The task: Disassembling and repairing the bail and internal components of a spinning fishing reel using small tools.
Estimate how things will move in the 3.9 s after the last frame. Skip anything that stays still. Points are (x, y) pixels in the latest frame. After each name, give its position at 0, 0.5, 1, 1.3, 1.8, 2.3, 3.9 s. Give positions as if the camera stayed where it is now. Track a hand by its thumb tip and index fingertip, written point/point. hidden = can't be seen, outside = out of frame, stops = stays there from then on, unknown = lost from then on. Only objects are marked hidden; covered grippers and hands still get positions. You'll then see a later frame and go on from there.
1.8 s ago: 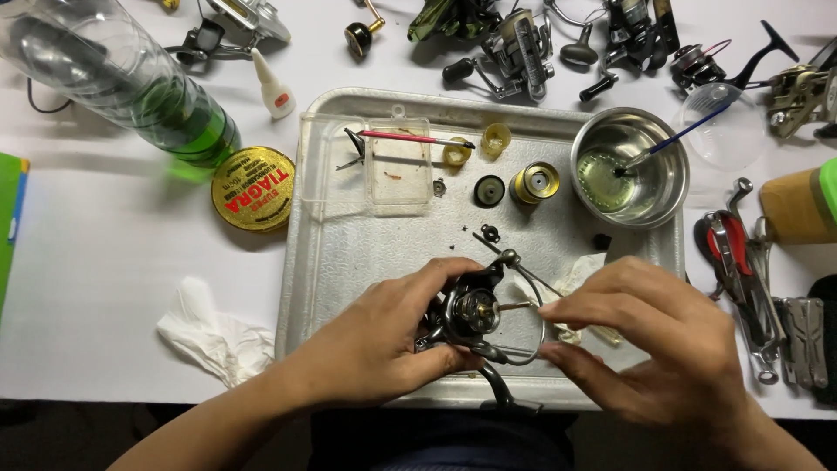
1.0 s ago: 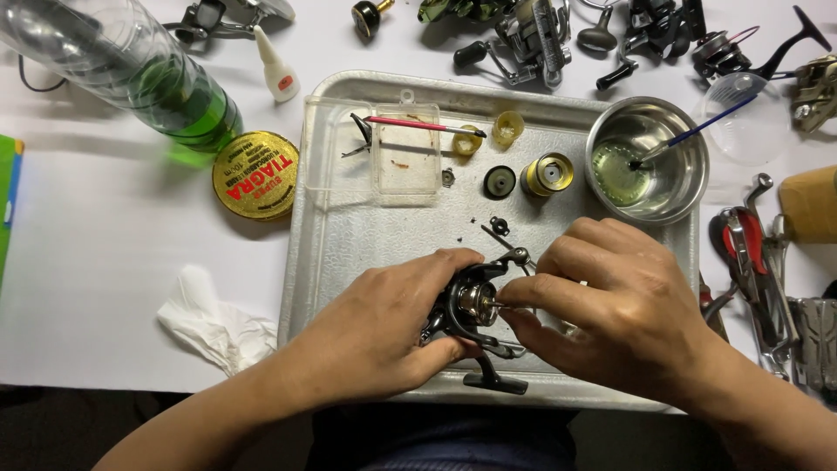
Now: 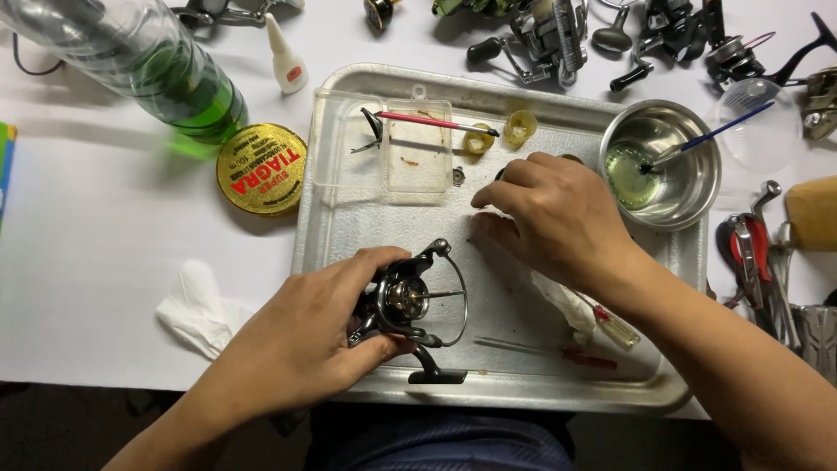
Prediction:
spinning reel body with crank handle: (382, 311) (396, 311) (387, 288) (390, 291) (417, 272) (411, 236) hidden
black reel rotor with wire bail: (409, 297) (424, 300) (408, 268) (406, 281) (432, 265) (426, 229) hidden
small brass rotor nut: (415, 297) (426, 300) (407, 269) (404, 280) (430, 265) (423, 229) hidden
left hand: (402, 343)/(410, 262) (409, 347)/(427, 266) (403, 317)/(405, 233) (399, 333)/(404, 240) (427, 316)/(439, 223) (418, 284)/(430, 183) unknown
right hand: (482, 213)/(487, 203) (585, 237)/(597, 223) (632, 332)/(638, 315) (588, 302)/(586, 305) (782, 280)/(776, 264) outside (784, 300)/(794, 287)

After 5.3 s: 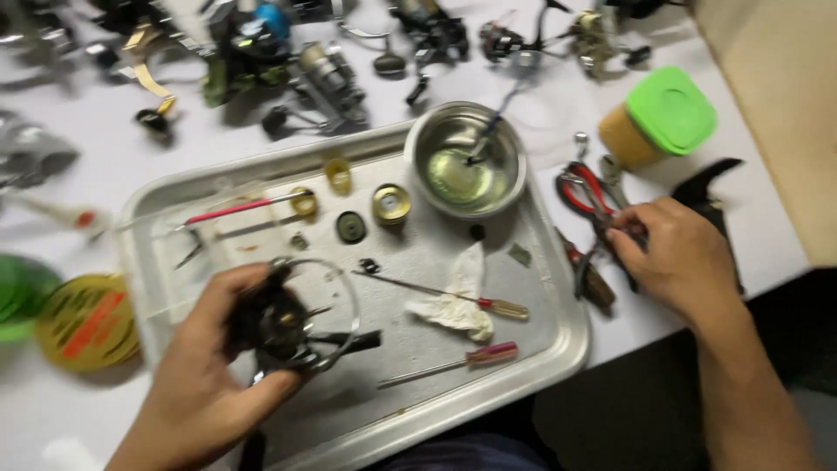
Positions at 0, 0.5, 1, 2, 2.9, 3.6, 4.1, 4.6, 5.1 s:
spinning reel body with crank handle: (265, 327) (257, 336) (255, 348) (226, 359) (248, 355) (261, 355) (247, 359) (218, 376) (214, 364)
black reel rotor with wire bail: (293, 318) (285, 315) (270, 328) (254, 364) (278, 364) (290, 370) (279, 368) (260, 385) (248, 361)
silver offset ring wrench: (625, 216) (610, 195) (658, 226) (351, 393) (356, 355) (367, 353) (366, 361) (373, 386) (375, 386)
small brass rotor nut: hidden (285, 314) (263, 333) (253, 370) hidden hidden hidden hidden (250, 362)
left hand: (298, 370)/(275, 278) (299, 364)/(268, 274) (246, 379)/(282, 281) (291, 371)/(218, 361) (292, 369)/(237, 349) (304, 369)/(265, 356) (296, 368)/(260, 349) (268, 363)/(227, 373) (268, 344)/(219, 355)
right hand: (612, 235)/(617, 226) (620, 210)/(623, 210) (674, 210)/(659, 199) (407, 358)/(396, 344) (385, 344)/(371, 330) (394, 346)/(375, 331) (384, 360)/(375, 347) (383, 386)/(383, 378) (391, 391)/(394, 384)

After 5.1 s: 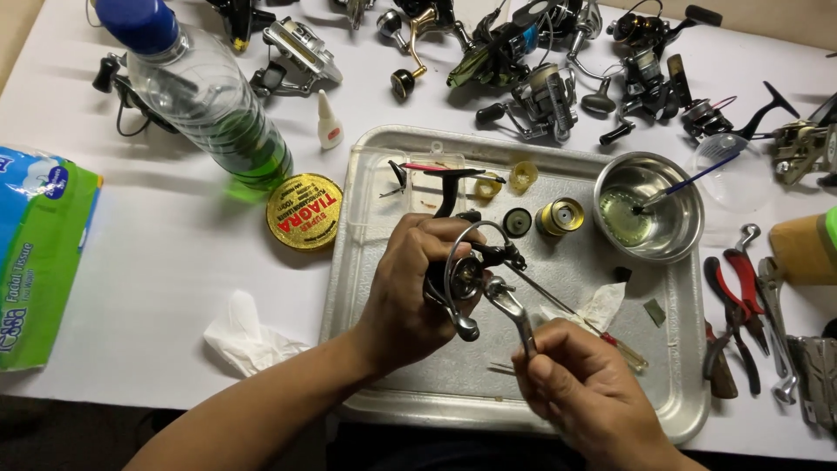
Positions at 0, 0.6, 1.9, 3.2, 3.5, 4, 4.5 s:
spinning reel body with crank handle: (442, 268) (460, 285) (451, 273) (467, 279) (471, 287) (474, 280) (474, 280)
black reel rotor with wire bail: (468, 277) (487, 306) (478, 292) (492, 296) (500, 309) (510, 309) (510, 310)
silver offset ring wrench: (530, 351) (556, 327) (524, 364) (774, 318) stops
small brass rotor nut: (469, 279) hidden hidden hidden hidden (510, 306) hidden
left hand: (482, 273)/(456, 262) (490, 297)/(479, 281) (490, 278)/(466, 271) (485, 291)/(491, 275) (492, 300)/(498, 285) (501, 301)/(503, 287) (506, 305)/(505, 289)
right hand: (534, 363)/(533, 359) (552, 335)/(539, 333) (515, 358)/(506, 367) (753, 309)/(762, 293) (540, 330)/(543, 319) (517, 302)/(523, 300) (511, 305)/(530, 307)

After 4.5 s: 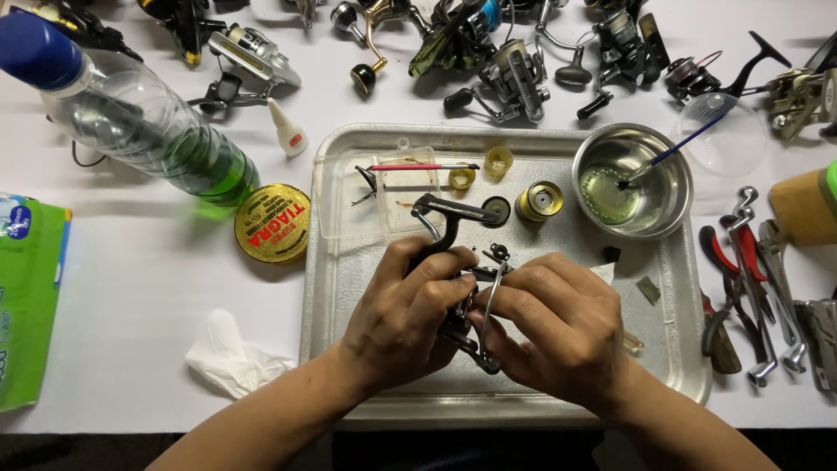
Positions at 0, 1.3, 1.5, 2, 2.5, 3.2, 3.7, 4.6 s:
spinning reel body with crank handle: (434, 281) (438, 280) (440, 280) (440, 280) (441, 281) (441, 280) (440, 277) (404, 269)
black reel rotor with wire bail: (473, 310) (479, 303) (480, 304) (480, 303) (481, 304) (480, 302) (479, 300) (440, 281)
small brass rotor nut: hidden hidden hidden hidden hidden hidden (486, 298) (497, 281)
left hand: (469, 305)/(467, 288) (469, 297)/(469, 275) (465, 296)/(469, 277) (465, 294)/(471, 275) (465, 293)/(471, 274) (464, 297)/(472, 276) (469, 297)/(473, 275) (449, 274)/(440, 259)
right hand: (472, 305)/(493, 305) (477, 300)/(487, 289) (479, 301)/(488, 290) (488, 295)/(487, 290) (486, 299)/(485, 289) (486, 291)/(487, 291) (486, 304)/(494, 284) (495, 285)/(506, 277)

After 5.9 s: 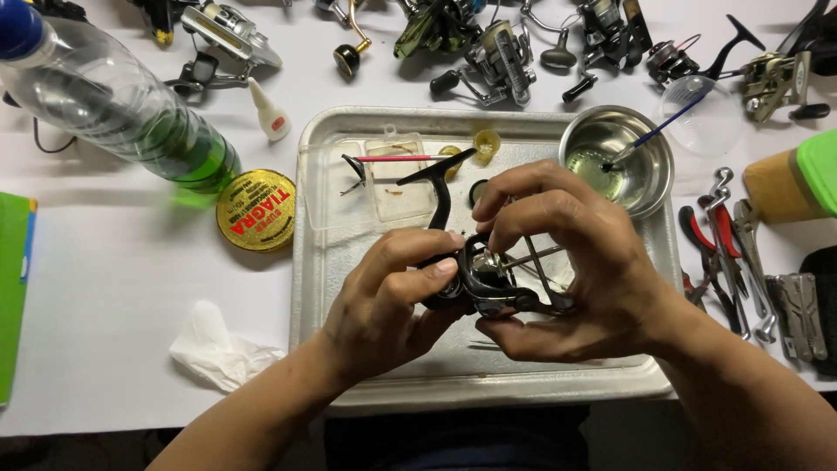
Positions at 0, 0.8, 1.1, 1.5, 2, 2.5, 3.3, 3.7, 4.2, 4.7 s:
spinning reel body with crank handle: (442, 272) (440, 271) (432, 265) (413, 256) (411, 222) (480, 265) (497, 290) (516, 273) (490, 300) (513, 275)
black reel rotor with wire bail: (500, 277) (572, 252) (557, 254) (556, 257) (564, 254) stops
left hand: (463, 298)/(447, 274) (461, 284)/(438, 268) (456, 278)/(428, 258) (450, 279)/(396, 242) (387, 221)/(399, 203) (416, 226)/(457, 231) (399, 276)/(389, 260) (443, 367)/(427, 362) (421, 296)/(415, 287) (452, 383)/(443, 368)
right hand: (479, 316)/(496, 247) (544, 272)/(574, 217) (531, 276)/(564, 206) (536, 276)/(569, 208) (563, 283)/(571, 215) (570, 354)/(543, 358) (565, 372)/(542, 377) (581, 353)/(555, 357) (550, 377)/(530, 386) (579, 352)/(557, 355)

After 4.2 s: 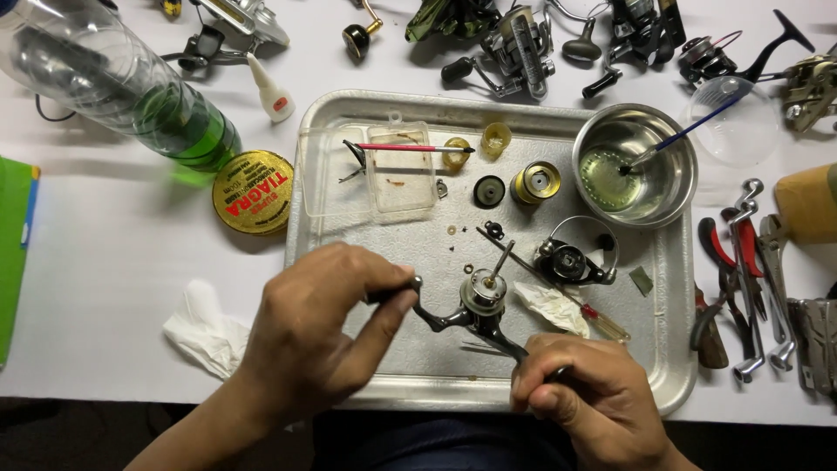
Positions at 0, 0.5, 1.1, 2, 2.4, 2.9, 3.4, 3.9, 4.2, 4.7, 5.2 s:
spinning reel body with crank handle: (481, 304) (510, 278) (513, 280) (486, 309) (506, 297) (483, 313) (492, 291) (501, 294) (522, 280) (484, 313) (521, 281)
left hand: (408, 294)/(403, 284) (435, 387)/(428, 370) (415, 345)/(408, 331) (419, 327)/(398, 320) (419, 373)/(402, 361) (413, 324)/(389, 318) (458, 408)/(438, 399) (457, 388)/(456, 378) (443, 368)/(434, 364) (422, 350)/(422, 353) (481, 397)/(470, 385)
right hand: (538, 392)/(517, 397) (572, 367)/(550, 367) (579, 369)/(556, 369) (544, 397)/(528, 400) (570, 388)/(552, 394) (543, 397)/(530, 404) (551, 372)/(535, 376) (553, 378)/(535, 385) (589, 367)/(568, 366) (546, 386)/(537, 401) (580, 351)/(561, 355)

